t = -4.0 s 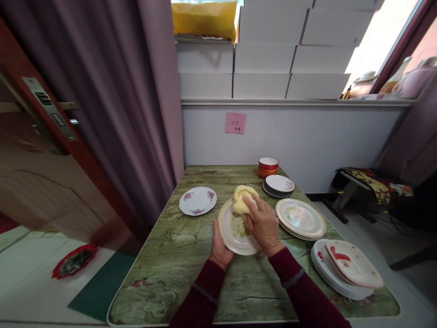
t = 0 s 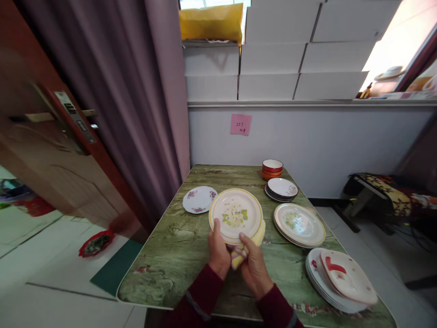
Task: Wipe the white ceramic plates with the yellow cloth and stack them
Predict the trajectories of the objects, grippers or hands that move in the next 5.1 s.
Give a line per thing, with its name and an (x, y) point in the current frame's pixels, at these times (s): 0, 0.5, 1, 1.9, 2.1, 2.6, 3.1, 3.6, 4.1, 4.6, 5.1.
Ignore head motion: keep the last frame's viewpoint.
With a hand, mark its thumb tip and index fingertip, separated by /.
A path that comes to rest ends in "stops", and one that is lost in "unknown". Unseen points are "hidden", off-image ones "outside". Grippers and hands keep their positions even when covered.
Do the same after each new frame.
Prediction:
yellow-rimmed white plate with green floral pattern: (236, 216) (242, 233) (236, 220) (242, 238) (237, 237) (240, 239) (240, 234) (238, 234) (236, 233) (244, 235) (238, 240)
yellow cloth: (258, 237) (272, 232) (263, 231) (228, 226) (249, 216) (228, 217) (232, 244) (274, 227) (264, 233) (275, 237) (269, 233)
left hand: (221, 219)/(226, 215) (221, 217)/(226, 215) (217, 218)/(226, 212) (217, 228)/(235, 224) (216, 228)/(234, 222) (215, 230)/(231, 223) (217, 229)/(236, 225) (211, 230)/(230, 222) (223, 231)/(228, 225) (224, 235)/(230, 229) (223, 225)/(228, 221)
right hand: (243, 233)/(244, 228) (260, 237)/(252, 229) (248, 230)/(246, 225) (232, 239)/(229, 224) (249, 231)/(248, 216) (233, 232)/(230, 217) (234, 257)/(232, 240) (280, 220)/(273, 218) (252, 238)/(247, 229) (261, 240)/(257, 232) (256, 239)/(253, 228)

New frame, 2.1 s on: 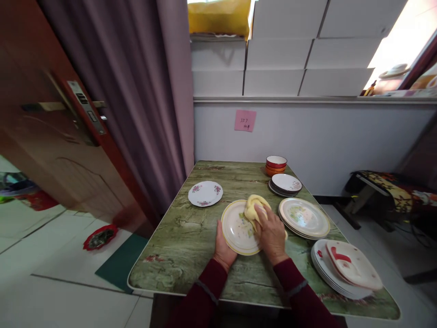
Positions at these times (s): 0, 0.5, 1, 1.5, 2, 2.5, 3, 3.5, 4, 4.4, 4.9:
yellow-rimmed white plate with green floral pattern: (243, 227) (246, 229) (246, 224) (244, 224) (243, 223) (252, 224) (246, 229) (249, 222) (250, 236) (245, 222) (242, 222)
yellow cloth: (255, 207) (235, 208) (238, 233) (280, 218) (271, 222) (282, 225) (277, 221) (281, 228) (277, 215) (276, 232) (279, 219)
left hand: (222, 219)/(240, 213) (222, 220)/(237, 214) (223, 220)/(242, 216) (218, 220)/(235, 213) (230, 221)/(233, 216) (233, 223)/(237, 219) (230, 214)/(235, 212) (233, 225)/(236, 219) (235, 221)/(237, 215) (231, 222)/(232, 217) (221, 217)/(232, 209)
right hand: (255, 221)/(254, 207) (239, 222)/(237, 208) (241, 246)/(239, 230) (286, 211)/(279, 209) (260, 226)/(253, 219) (269, 229)/(264, 222) (264, 227)/(261, 217) (263, 230)/(261, 224) (268, 228)/(261, 216) (257, 233)/(257, 225) (274, 218)/(274, 215)

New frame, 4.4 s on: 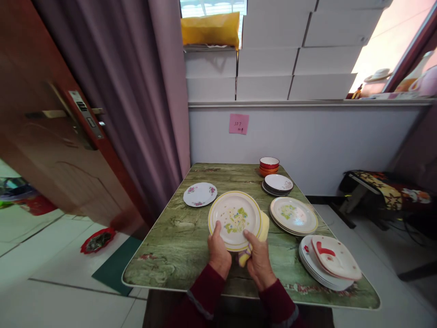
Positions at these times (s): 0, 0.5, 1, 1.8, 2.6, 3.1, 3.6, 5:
yellow-rimmed white plate with green floral pattern: (235, 220) (232, 221) (246, 233) (229, 226) (232, 220) (238, 230) (235, 225) (245, 230)
yellow cloth: (262, 229) (266, 217) (231, 210) (262, 209) (261, 225) (267, 221) (264, 214) (217, 229)
left hand: (222, 221)/(223, 216) (212, 216)/(223, 209) (218, 220)/(236, 214) (203, 220)/(219, 209) (219, 222)/(220, 215) (218, 219)/(222, 216) (220, 212)/(223, 210) (215, 223)/(234, 219)
right hand: (244, 230)/(246, 223) (261, 216)/(262, 213) (235, 226)/(232, 209) (261, 209)/(263, 202) (245, 228)/(241, 222) (255, 232)/(250, 222) (250, 222)/(248, 213) (221, 243)/(219, 222)

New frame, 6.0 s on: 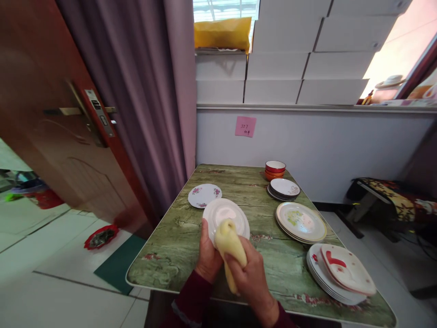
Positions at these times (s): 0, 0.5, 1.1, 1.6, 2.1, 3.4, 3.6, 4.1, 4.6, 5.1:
yellow-rimmed white plate with green floral pattern: (226, 224) (239, 239) (245, 227) (246, 226) (246, 224) (247, 227) (246, 231) (241, 223) (246, 221) (239, 242)
yellow cloth: (229, 243) (248, 206) (261, 263) (272, 228) (235, 231) (234, 238) (240, 211) (267, 228) (272, 229) (265, 230)
left hand: (208, 219)/(225, 211) (241, 245)/(241, 230) (240, 241)/(252, 228) (235, 224)/(243, 219) (224, 218)/(243, 217) (224, 220)/(244, 221) (222, 220)/(240, 216) (230, 226)/(235, 218) (240, 230)/(236, 219) (238, 219)/(239, 217)
right hand: (234, 249)/(235, 234) (248, 217)/(249, 208) (256, 228)/(250, 223) (264, 226)/(266, 223) (236, 243)/(232, 227) (236, 248)/(234, 231) (241, 226)/(241, 212) (277, 219)/(260, 218) (258, 228)/(256, 219) (256, 237)/(250, 224)

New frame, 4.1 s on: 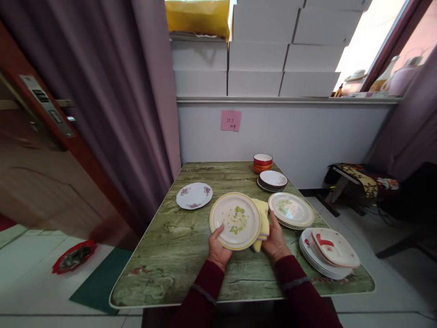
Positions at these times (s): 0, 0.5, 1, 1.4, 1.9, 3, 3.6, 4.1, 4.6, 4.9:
yellow-rimmed white plate with green floral pattern: (235, 220) (240, 218) (236, 240) (239, 220) (240, 230) (239, 221) (232, 219) (242, 221) (235, 221) (242, 223)
yellow cloth: (262, 221) (266, 222) (260, 224) (265, 221) (265, 222) (266, 218) (256, 215) (229, 223) (244, 223) (227, 228)
left hand: (225, 225)/(228, 216) (235, 228)/(230, 217) (233, 217)/(233, 214) (225, 212)/(225, 213) (227, 214)/(230, 211) (221, 221)/(231, 212) (216, 221)/(227, 211) (218, 220)/(235, 215) (212, 222)/(229, 211) (219, 222)/(235, 216)
right hand: (270, 211)/(254, 212) (253, 223)/(250, 214) (252, 233)/(244, 220) (256, 223)/(252, 213) (256, 229)/(248, 220) (261, 222)/(255, 216) (257, 229)/(261, 214) (230, 238)/(227, 222) (245, 235)/(243, 220) (230, 240)/(225, 224)

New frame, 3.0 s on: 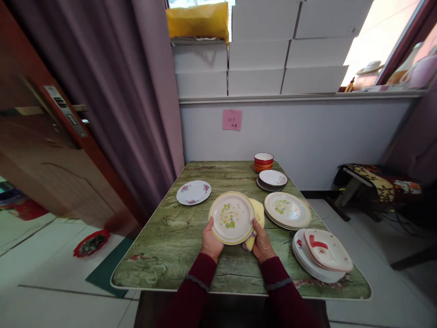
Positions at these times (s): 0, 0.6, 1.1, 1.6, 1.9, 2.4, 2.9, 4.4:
yellow cloth: (257, 217) (247, 213) (220, 219) (235, 220) (218, 224) (239, 216) (222, 204) (259, 220)
left hand: (215, 218)/(225, 210) (209, 217)/(222, 208) (211, 216)/(228, 212) (205, 217)/(222, 208) (212, 218)/(228, 214) (207, 218)/(223, 209) (213, 217)/(226, 210) (222, 220)/(223, 215)
right hand: (251, 220)/(247, 214) (246, 226)/(252, 212) (220, 234)/(218, 218) (235, 232)/(234, 217) (220, 236)/(216, 220) (239, 230)/(237, 214) (225, 219)/(223, 204) (247, 220)/(243, 213)

